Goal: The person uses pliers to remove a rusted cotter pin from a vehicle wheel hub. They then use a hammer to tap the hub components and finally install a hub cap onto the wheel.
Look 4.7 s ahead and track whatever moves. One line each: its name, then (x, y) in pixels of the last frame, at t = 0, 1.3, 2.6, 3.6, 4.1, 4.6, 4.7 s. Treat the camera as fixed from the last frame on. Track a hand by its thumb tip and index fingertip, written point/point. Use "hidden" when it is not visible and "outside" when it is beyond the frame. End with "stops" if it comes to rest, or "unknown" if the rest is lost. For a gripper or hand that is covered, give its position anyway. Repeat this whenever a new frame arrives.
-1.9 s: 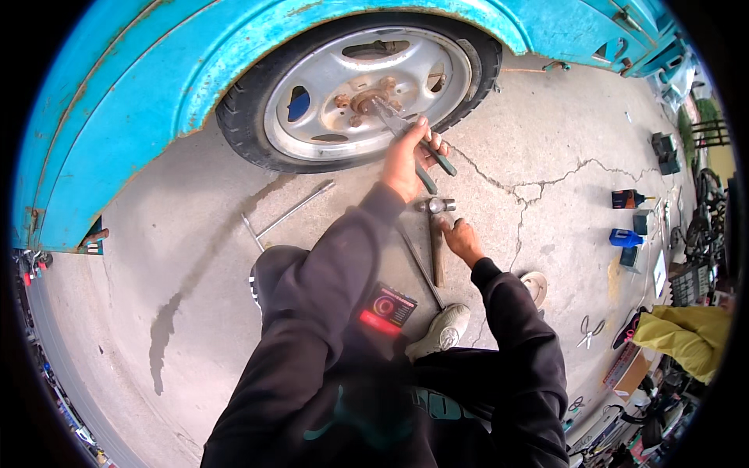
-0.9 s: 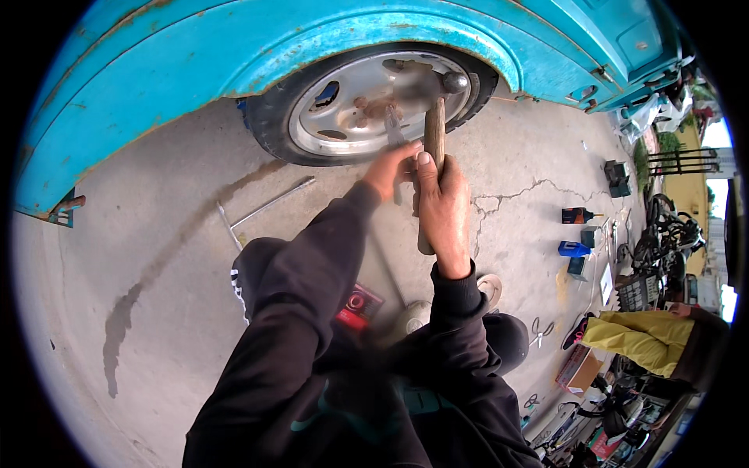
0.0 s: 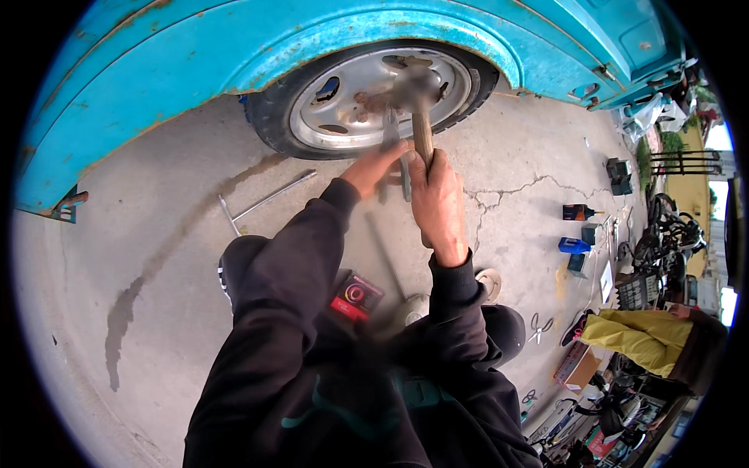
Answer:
green-handled pliers: (394, 150) (409, 231) hidden (351, 226) (359, 239) (366, 244) (366, 244)
ball-peen hammer with wooden handle: (424, 143) (445, 138) (423, 147) (441, 280) stops
round hub cap, dark gray outside and beige inside: (487, 285) (487, 285) (487, 285) (487, 285) (481, 284) (458, 193) (428, 163)
left hand: (404, 140)/(414, 144) (418, 241)/(402, 251) (415, 245)/(412, 248) (357, 241)/(342, 225) (370, 247)/(355, 228) (405, 199)/(411, 158) (387, 171)/(393, 140)
right hand: (416, 150)/(425, 167) (434, 152)/(443, 173) (409, 169)/(418, 175) (438, 295)/(447, 293) (460, 291)/(475, 286) (470, 211)/(471, 203) (444, 181)/(444, 167)

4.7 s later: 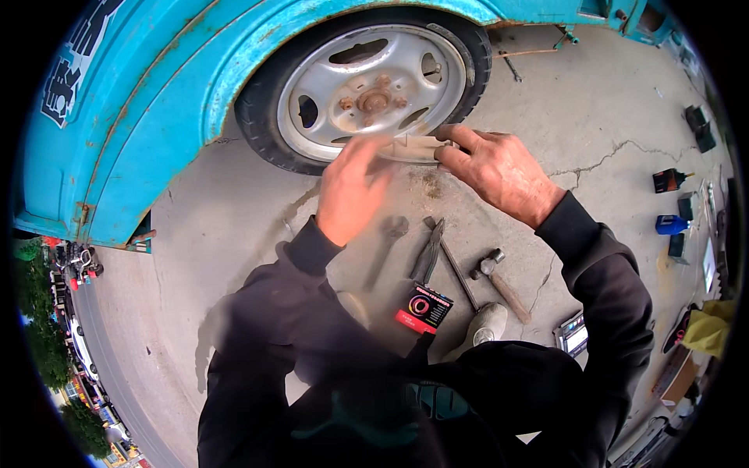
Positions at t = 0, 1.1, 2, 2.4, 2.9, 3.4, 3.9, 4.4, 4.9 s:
round hub cap, dark gray outside and beige inside: (412, 150) (374, 103) (369, 105) (372, 110) (373, 111) (368, 116) (366, 113) (369, 114) (371, 122)
left hand: (391, 170)/(386, 136) (348, 127)/(329, 121) (352, 134)/(336, 125) (359, 139)/(341, 125) (363, 144)/(343, 130) (364, 142)/(340, 124) (363, 141)/(339, 132) (367, 143)/(347, 141) (371, 145)/(351, 139)
right hand: (456, 167)/(450, 149) (384, 113)/(428, 94) (387, 127)/(428, 95) (394, 120)/(434, 95) (388, 121)/(432, 92) (386, 120)/(433, 92) (383, 120)/(427, 87) (389, 124)/(427, 87) (393, 130)/(418, 85)

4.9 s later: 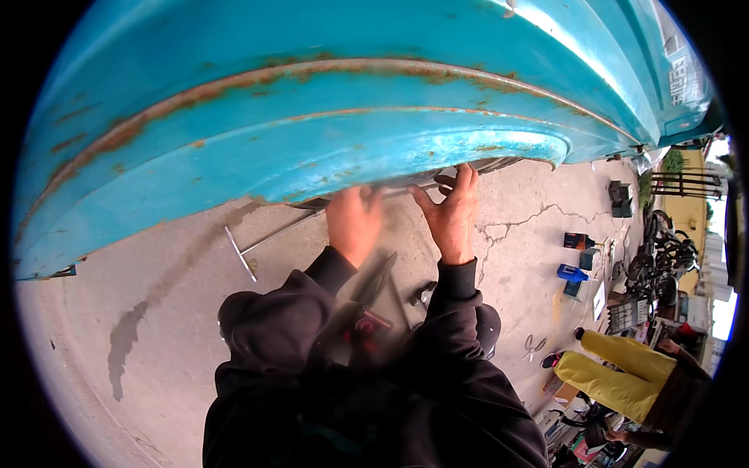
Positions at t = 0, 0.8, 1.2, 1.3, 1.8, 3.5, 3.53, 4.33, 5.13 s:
round hub cap, dark gray outside and beige inside: (404, 183) (405, 187) (407, 170) (410, 168) (415, 167) (412, 164) (413, 165) (396, 161) (397, 160)
left hand: (377, 191)/(362, 181) (379, 191)/(360, 176) (387, 186)/(364, 174) (387, 184)/(364, 172) (386, 184)/(380, 165) (378, 179)/(404, 147) (381, 178)/(405, 145) (371, 182)/(389, 143) (374, 180)/(357, 151)
right hand: (410, 188)/(453, 157) (420, 181)/(450, 152) (418, 176)/(451, 154) (418, 175)/(451, 153) (414, 180)/(435, 170) (471, 159)/(484, 165) (472, 154)/(487, 161) (443, 179)/(468, 180) (393, 173)/(433, 162)

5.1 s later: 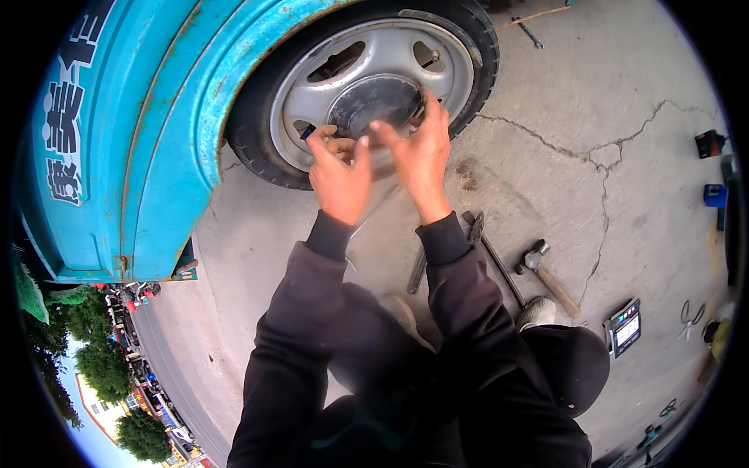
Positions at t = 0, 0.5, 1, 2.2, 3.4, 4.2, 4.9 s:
round hub cap, dark gray outside and beige inside: (376, 112) (378, 110) (377, 112) (422, 144) (416, 143) (406, 127) (407, 128)
left hand: (365, 140)/(334, 124) (335, 118)/(368, 141) (324, 121)/(378, 133) (403, 173)/(396, 147) (383, 153)/(400, 149) (377, 143)/(402, 136) (376, 132)/(407, 124)
right hand: (376, 125)/(425, 95) (373, 124)/(425, 79) (382, 121)/(416, 75) (448, 148)/(443, 125) (439, 117)/(427, 123) (405, 106)/(426, 87) (419, 86)/(422, 91)

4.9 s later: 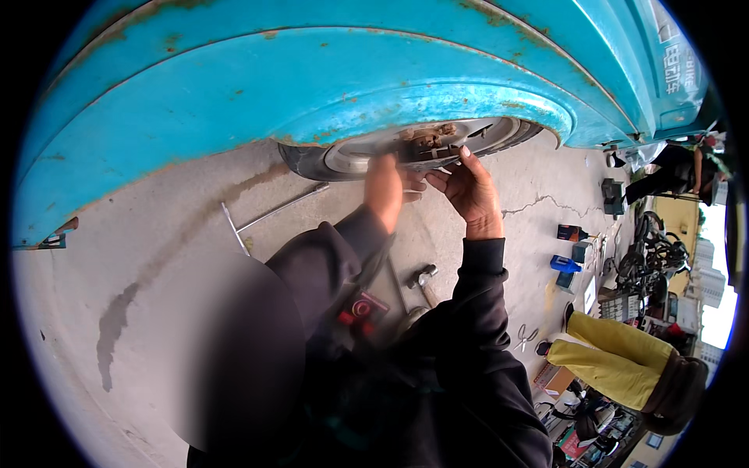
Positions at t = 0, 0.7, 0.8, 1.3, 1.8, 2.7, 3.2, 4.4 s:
round hub cap, dark gray outside and beige inside: (419, 159) (424, 159) (423, 159) (425, 146) (422, 140) (420, 136) (416, 131) (403, 127)
left hand: (389, 146)/(412, 152) (391, 147)/(406, 152) (390, 147)/(408, 153) (386, 137)/(413, 148) (389, 138)/(414, 147) (406, 137)/(407, 150) (402, 134)/(398, 145) (389, 124)/(382, 138)
right hand: (466, 146)/(442, 137) (469, 144)/(445, 132) (470, 144)/(447, 131) (468, 129)/(444, 122) (464, 123)/(439, 119) (536, 170)/(564, 166) (506, 142)/(545, 142) (465, 152)/(473, 154)

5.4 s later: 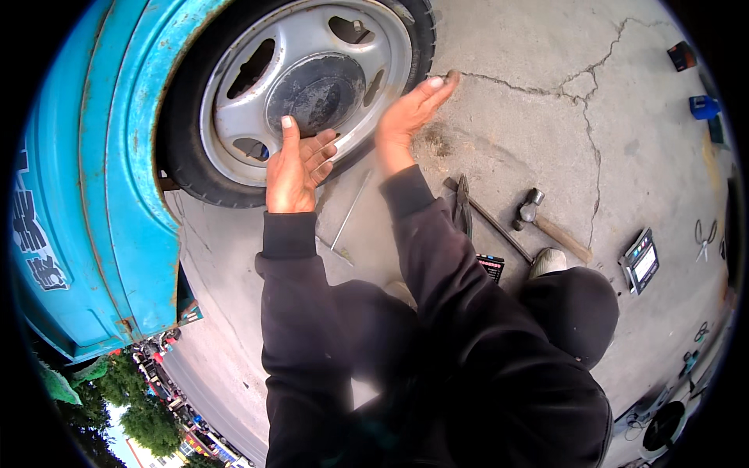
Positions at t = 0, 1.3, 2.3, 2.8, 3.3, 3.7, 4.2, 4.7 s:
ball-peen hammer with wooden handle: (552, 228) (552, 228) (555, 236) (530, 172) (361, 163) (386, 162) (367, 123) (339, 164)
left hand: (284, 117)/(320, 137) (278, 120)/(317, 135) (312, 122)/(294, 91) (317, 125)/(301, 85) (318, 123)/(307, 79) (314, 126)/(305, 82) (306, 132)/(298, 92) (284, 155)/(285, 129)
right hand: (437, 78)/(453, 73) (326, 58)/(378, 8) (550, 227)/(555, 218) (513, 154)/(516, 171) (350, 126)/(345, 142) (373, 130)/(370, 143) (345, 98)/(360, 105) (329, 150)/(342, 140)

